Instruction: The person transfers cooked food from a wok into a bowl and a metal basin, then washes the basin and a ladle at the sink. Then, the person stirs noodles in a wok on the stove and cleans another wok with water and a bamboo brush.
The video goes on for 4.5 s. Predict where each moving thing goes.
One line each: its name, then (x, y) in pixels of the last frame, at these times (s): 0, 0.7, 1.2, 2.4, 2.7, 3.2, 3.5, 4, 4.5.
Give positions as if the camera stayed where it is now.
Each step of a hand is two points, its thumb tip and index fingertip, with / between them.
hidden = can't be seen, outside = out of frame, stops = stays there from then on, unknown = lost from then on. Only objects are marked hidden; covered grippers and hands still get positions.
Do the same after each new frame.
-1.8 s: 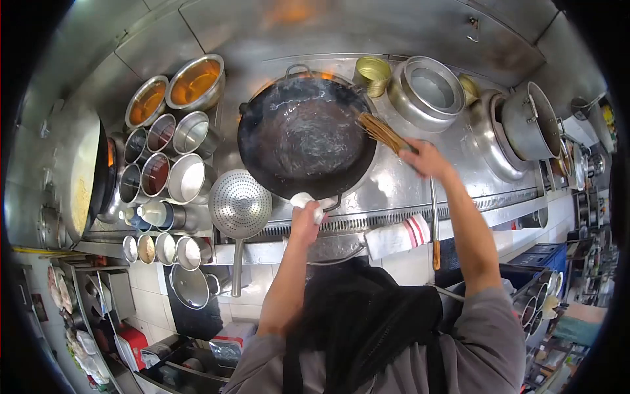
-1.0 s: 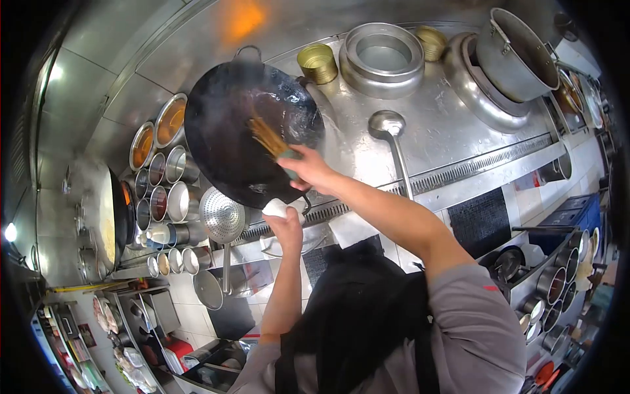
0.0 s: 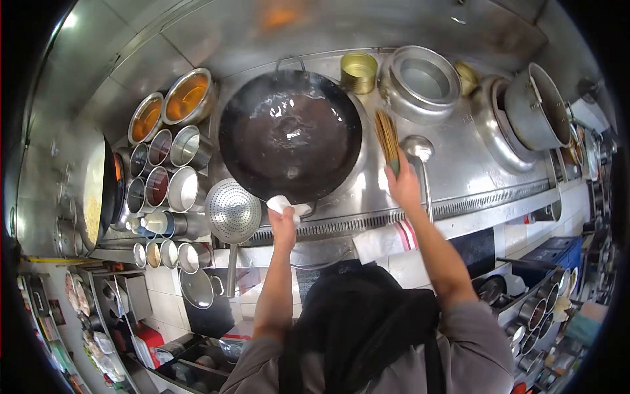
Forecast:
bamboo wok brush: (389, 143) (381, 200) stops
small white cloth: (282, 206) (260, 255) stops
long steel ladle with wooden grip: (425, 182) (443, 160) (465, 45) (510, 88) (452, 108) (458, 114) (426, 126) (486, 51) (540, 73)
steel swivel faucet: (459, 15) (459, 15) (473, 14) (482, 17) (481, 16) (481, 16) (481, 16) (486, 21) (502, 19)
left hand: (290, 208)/(283, 200) (257, 256)/(256, 250) (261, 255)/(247, 259) (247, 254)/(231, 257) (249, 224)/(232, 220) (323, 137)/(321, 130) (334, 115)/(331, 114) (310, 140)/(305, 133) (302, 156)/(299, 150)
right hand: (387, 168)/(401, 149) (441, 171)/(445, 166) (465, 49)/(463, 44) (512, 106)/(514, 98) (454, 115)/(456, 111) (468, 115)/(462, 116) (441, 133)/(430, 126) (485, 56)/(487, 52) (539, 76)/(545, 70)

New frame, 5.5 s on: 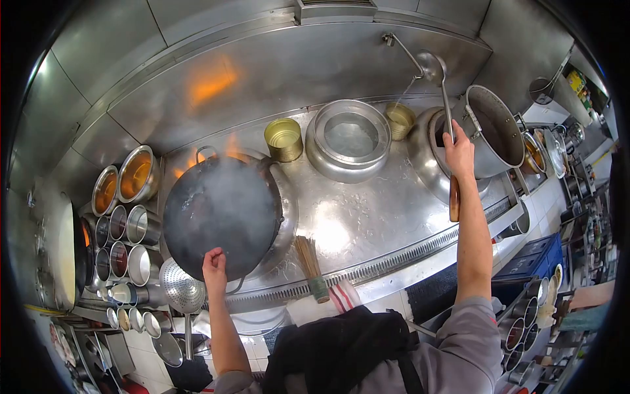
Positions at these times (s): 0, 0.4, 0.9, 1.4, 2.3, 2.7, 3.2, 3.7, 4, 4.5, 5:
long steel ladle with wooden grip: (449, 120) (387, 159) (367, 175) (304, 213) (366, 182) (282, 233) (238, 254) (229, 289) (225, 308) (280, 315) (321, 269)
left hand: (222, 255)/(220, 251) (222, 263)/(220, 258) (223, 249)/(221, 243) (234, 216)/(232, 215) (237, 256)/(235, 256) (227, 221)/(227, 219) (157, 362)/(155, 361) (124, 330)/(122, 327) (137, 322)/(131, 319) (127, 345)/(119, 345) (205, 328)/(197, 324)
right hand: (447, 134)/(454, 121) (385, 169)/(392, 155) (376, 174)/(372, 174) (312, 222)/(310, 208) (379, 183)/(374, 177) (302, 243)/(298, 229) (249, 276)/(247, 257) (236, 292)/(235, 277) (238, 318)/(238, 309) (294, 328)/(301, 317) (314, 286)/(324, 275)

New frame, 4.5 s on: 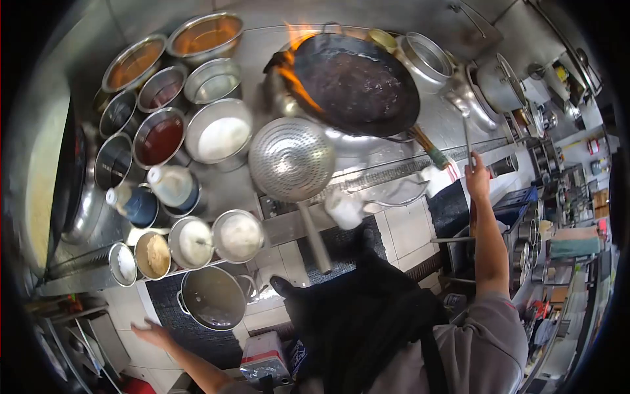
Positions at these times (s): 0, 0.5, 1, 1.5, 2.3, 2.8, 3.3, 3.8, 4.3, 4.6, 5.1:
bamboo wok brush: (429, 147) (429, 147) (446, 145) (445, 96) (334, 59) (367, 106) (337, 47) (328, 67) (327, 63) (331, 63) (376, 61)
small white cloth: (345, 209) (343, 205) (385, 170) (395, 140) (393, 141) (387, 143) (385, 146) (383, 147) (381, 144) (384, 140) (386, 140)
long steel ladle with wooden grip: (469, 148) (455, 132) (450, 108) stops
left hand: (143, 319)/(130, 322) (343, 213)/(320, 215) (380, 166)/(361, 162) (400, 130)/(396, 133) (403, 135)/(400, 133) (396, 137)/(385, 135) (393, 143)/(384, 140) (390, 142)/(380, 138) (393, 142)/(383, 137) (394, 135)/(386, 132) (393, 136)/(388, 135)
right hand: (468, 167)/(474, 153) (442, 152)/(445, 144) (455, 169)/(460, 146) (461, 120)/(459, 102) (350, 74)/(349, 66) (398, 106)/(378, 99) (338, 53)/(337, 59) (338, 70)/(334, 73) (327, 66)/(326, 69) (332, 64)/(331, 68) (388, 72)/(385, 62)

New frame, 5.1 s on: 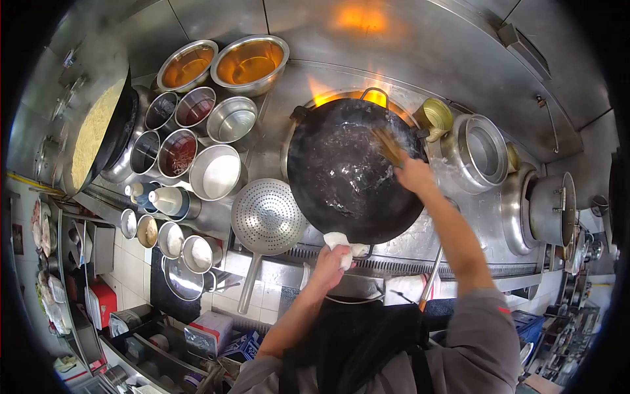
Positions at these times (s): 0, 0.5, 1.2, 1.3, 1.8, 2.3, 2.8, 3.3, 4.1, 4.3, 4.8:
black wok with loop handles: (358, 170) (361, 167) (360, 169) (361, 168) (360, 168) (359, 169) (358, 168) (357, 170) (360, 171) (361, 170) (375, 179)
bamboo wok brush: (394, 151) (385, 134) (424, 125) (431, 133) (369, 138) (388, 215) (415, 184) (320, 181) (343, 207) (402, 212) (431, 295)
right hand: (395, 170)/(402, 155) (386, 160)/(400, 142) (429, 148)/(437, 126) (436, 165)/(446, 140) (368, 164)/(381, 150) (403, 233)/(400, 213) (422, 203)/(427, 181) (326, 204)/(332, 183) (357, 229)/(358, 203) (414, 232)/(415, 213) (418, 305)/(437, 292)

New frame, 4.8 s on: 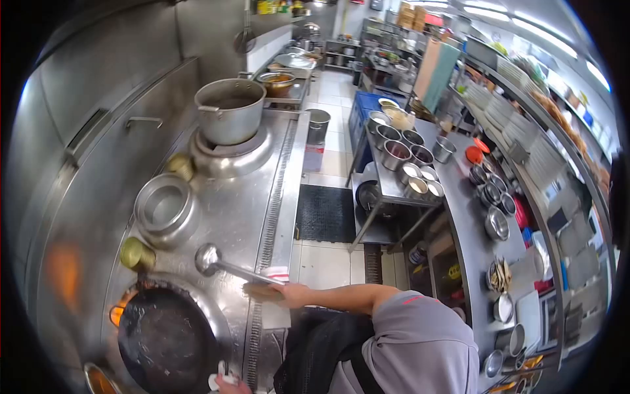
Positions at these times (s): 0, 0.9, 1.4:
black wok with loop handles: (167, 342) (153, 308) (148, 322)
bamboo wok brush: (268, 292) (170, 312) (206, 327)
small white cloth: (224, 380) (218, 361) (212, 379)
left hand: (232, 374)/(224, 375) (222, 352)/(208, 362) (217, 371)/(200, 379)
right hand: (277, 305)/(266, 285) (180, 312)/(178, 308) (234, 315)/(213, 316)

